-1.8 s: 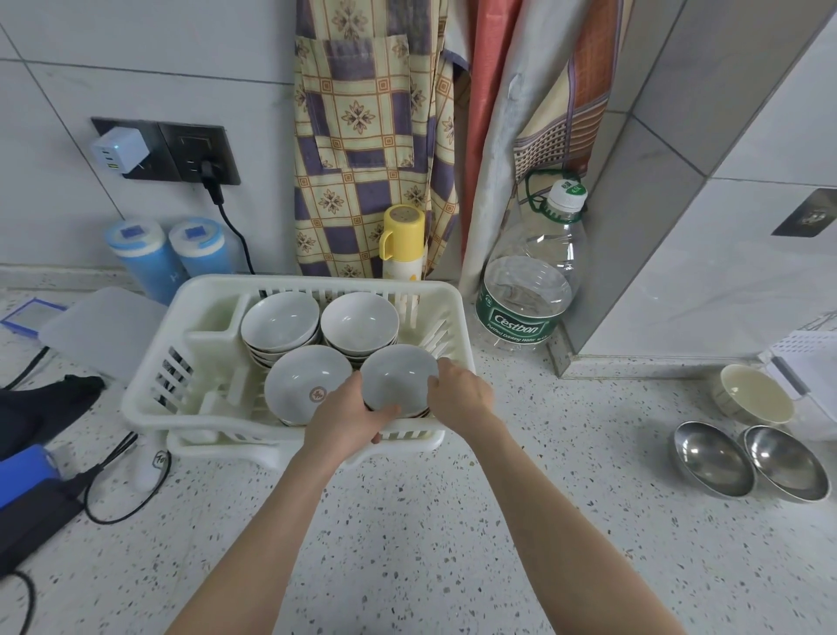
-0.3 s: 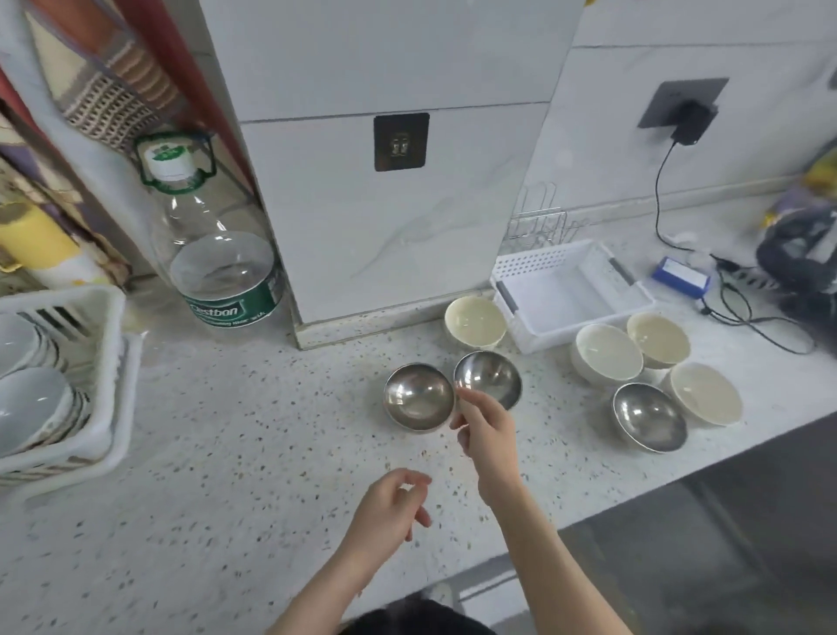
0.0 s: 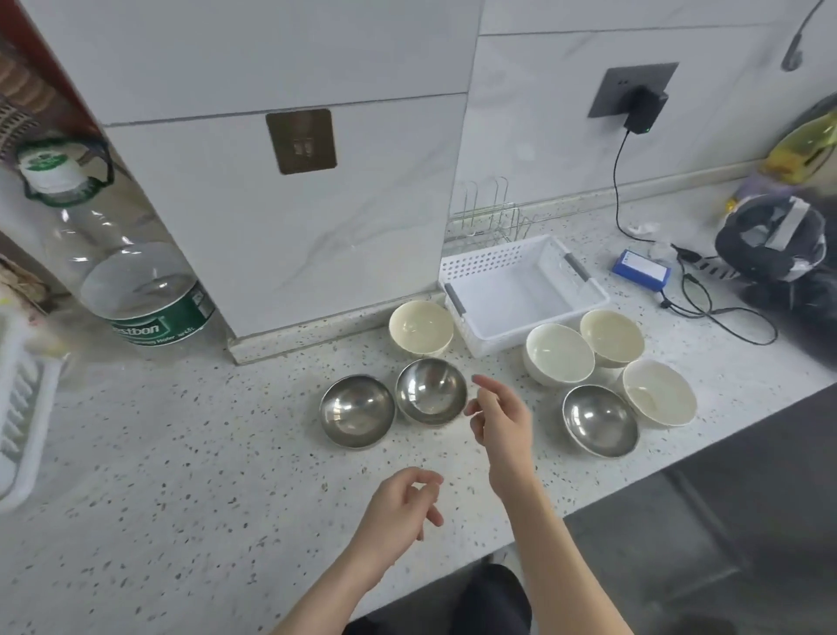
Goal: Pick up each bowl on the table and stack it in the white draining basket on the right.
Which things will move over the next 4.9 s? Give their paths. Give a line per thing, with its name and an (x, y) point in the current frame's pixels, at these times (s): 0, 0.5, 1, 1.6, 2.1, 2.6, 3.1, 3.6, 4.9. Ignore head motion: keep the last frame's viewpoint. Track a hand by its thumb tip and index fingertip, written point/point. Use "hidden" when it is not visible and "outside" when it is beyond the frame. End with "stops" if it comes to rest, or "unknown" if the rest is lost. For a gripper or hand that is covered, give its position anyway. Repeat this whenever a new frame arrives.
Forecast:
white ceramic bowl: (558, 355) (558, 355) (557, 356) (559, 350) (497, 296) (476, 296) (468, 301) (486, 281) (480, 278)
white ceramic bowl: (658, 393) (658, 393) (657, 394) (675, 356) (570, 269) (492, 282) (476, 290) stops
left hand: (432, 480)/(443, 479) (546, 364)/(511, 366) (543, 378)/(543, 379) (542, 371)/(546, 372) (487, 327)/(492, 326) (468, 326)/(472, 319) (460, 328)/(463, 323) (471, 303)/(476, 301) (468, 289)/(450, 279)
right hand: (480, 394)/(469, 376) (687, 355)/(681, 341) (690, 413)/(684, 415) (715, 353)/(721, 359) (605, 278)/(606, 290) (526, 288)/(525, 297) (509, 299)/(512, 304) (524, 254)/(516, 268) (508, 274)/(510, 278)

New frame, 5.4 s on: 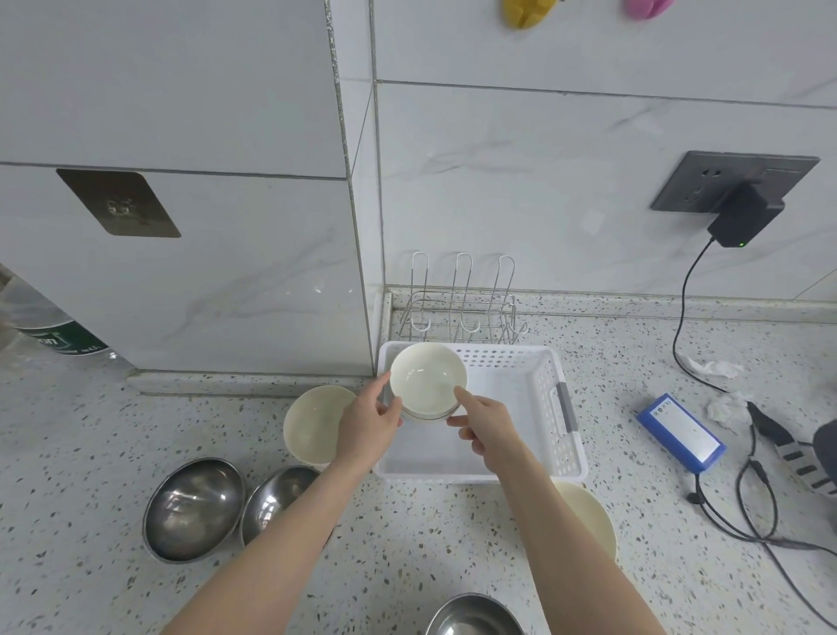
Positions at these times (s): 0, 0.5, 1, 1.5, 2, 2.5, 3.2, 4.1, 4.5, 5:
cream bowl with grid pattern: (319, 424) (319, 424) (319, 424) (321, 415) (323, 429) (400, 457) (516, 418) (505, 392) (511, 406) (511, 406)
cream bowl with grid pattern: (583, 522) (583, 522) (583, 522) (583, 522) (583, 522) (568, 533) (666, 464) (565, 373) (527, 376) (518, 382)
left hand: (398, 393)/(390, 366) (381, 392)/(381, 379) (295, 429)/(290, 440) (283, 442)/(295, 434) (291, 461)/(299, 456) (367, 494)/(374, 492) (483, 439)/(492, 446) (489, 409)/(498, 422) (482, 401)/(486, 405) (494, 400)/(494, 397)
right hand: (457, 388)/(455, 401) (452, 393)/(453, 405) (497, 469)/(496, 458) (525, 520)/(516, 511) (627, 549)/(630, 531) (602, 566)/(593, 552) (700, 507)/(684, 501) (596, 401)/(587, 408) (560, 396)/(556, 405) (551, 391)/(546, 379)

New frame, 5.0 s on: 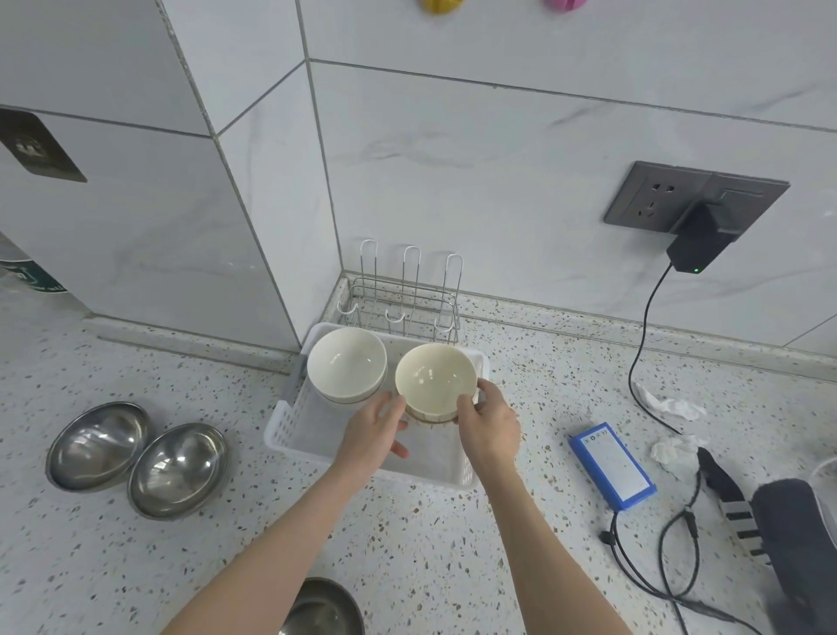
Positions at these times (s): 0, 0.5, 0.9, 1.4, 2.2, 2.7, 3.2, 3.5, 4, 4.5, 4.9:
stainless steel bowl: (323, 611) (323, 611) (323, 611) (323, 611) (323, 611) (323, 611) (323, 611) (315, 634) (375, 503) (422, 449) (390, 487)
stainless steel bowl: (177, 470) (177, 470) (177, 470) (177, 470) (177, 470) (177, 470) (182, 468) (189, 478) (234, 438) (265, 422) (270, 431)
left hand: (401, 393)/(406, 391) (410, 398)/(413, 391) (412, 398)/(411, 388) (419, 407)/(408, 386) (337, 433)/(346, 427) (190, 526)/(200, 526) (182, 501)/(188, 506) (176, 517)/(180, 519) (203, 463)/(217, 464) (234, 442)/(244, 440) (241, 447)/(249, 449)
right hand: (466, 395)/(469, 383) (466, 392)/(466, 394) (465, 388)/(471, 403) (453, 403)/(464, 390) (447, 448)/(448, 422) (391, 556)/(386, 543) (347, 630)/(357, 606) (354, 631)/(343, 616) (416, 539)/(426, 479) (463, 466)/(468, 440) (460, 469)/(454, 484)

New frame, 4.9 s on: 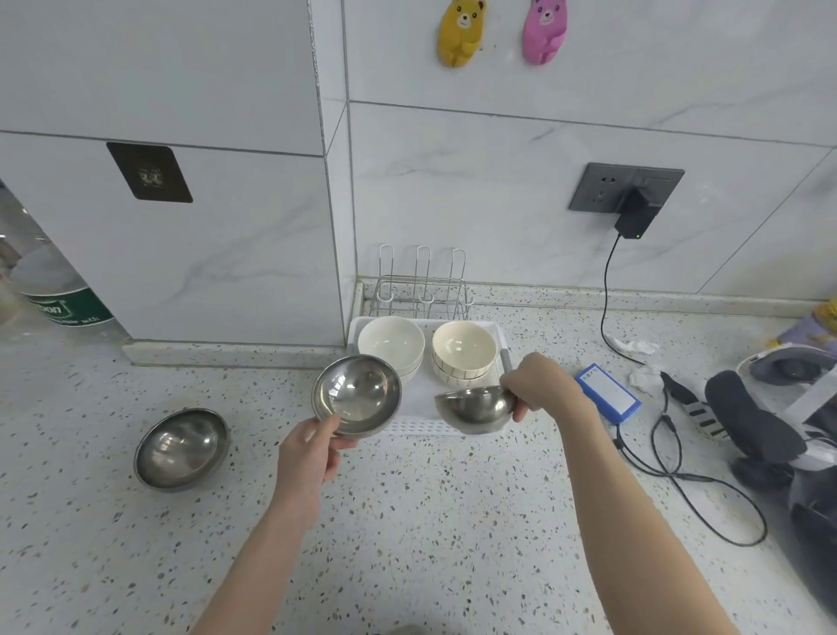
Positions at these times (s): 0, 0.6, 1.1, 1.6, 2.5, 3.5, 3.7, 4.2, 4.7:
stainless steel bowl: (476, 407) (474, 387) (470, 397) stops
stainless steel bowl: (357, 395) (360, 404) (363, 414) (378, 398) (388, 388) (391, 398) stops
stainless steel bowl: (182, 448) (182, 448) (182, 448) (182, 448) (182, 448) (182, 448) (182, 448) (182, 448) (216, 423)
left hand: (338, 410)/(339, 415) (340, 422)/(344, 427) (342, 430)/(346, 435) (351, 401)/(354, 418) (370, 365)/(360, 372) (370, 396)/(373, 385) (315, 399)/(318, 387) (158, 474)/(130, 461) (181, 444)/(174, 426)
right hand: (518, 391)/(516, 403) (498, 365)/(500, 380) (492, 384)/(495, 388) (432, 368)/(425, 349) (407, 369)/(414, 380) (406, 392)/(403, 396) (423, 382)/(418, 362) (283, 457)/(282, 434) (246, 449)/(251, 406)

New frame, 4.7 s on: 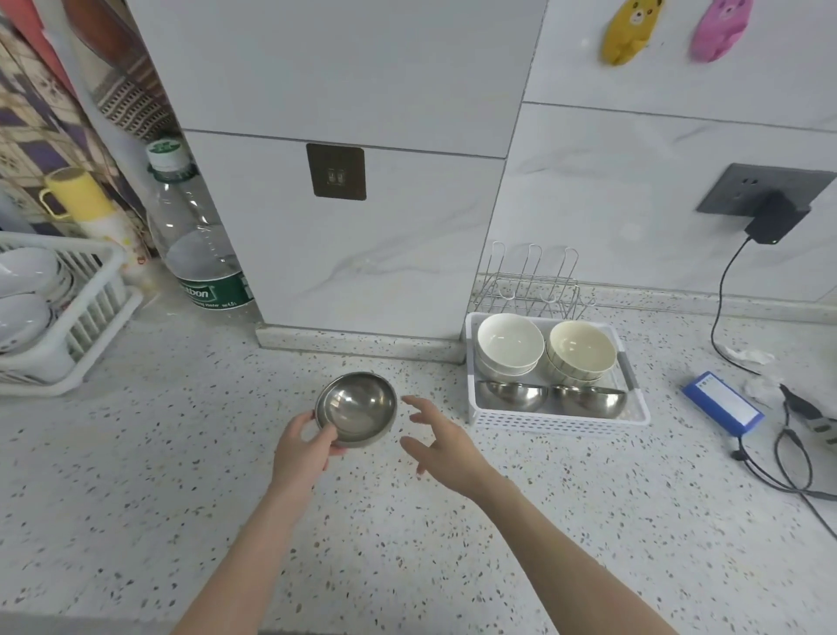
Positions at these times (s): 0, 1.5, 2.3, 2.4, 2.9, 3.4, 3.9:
stainless steel bowl: (357, 408) (529, 345) (516, 366) (517, 367) (519, 376) stops
left hand: (335, 426)/(323, 409) (505, 330)/(500, 332) (510, 346)/(489, 347) (510, 349)/(490, 349) (505, 367)/(501, 361) (507, 370)/(500, 365) (485, 367)/(478, 354)
right hand: (403, 436)/(401, 395) (563, 322)/(559, 335) (544, 345)/(544, 364) (539, 349)/(544, 366) (531, 373)/(544, 369) (530, 373)/(536, 365) (547, 375)/(558, 353)

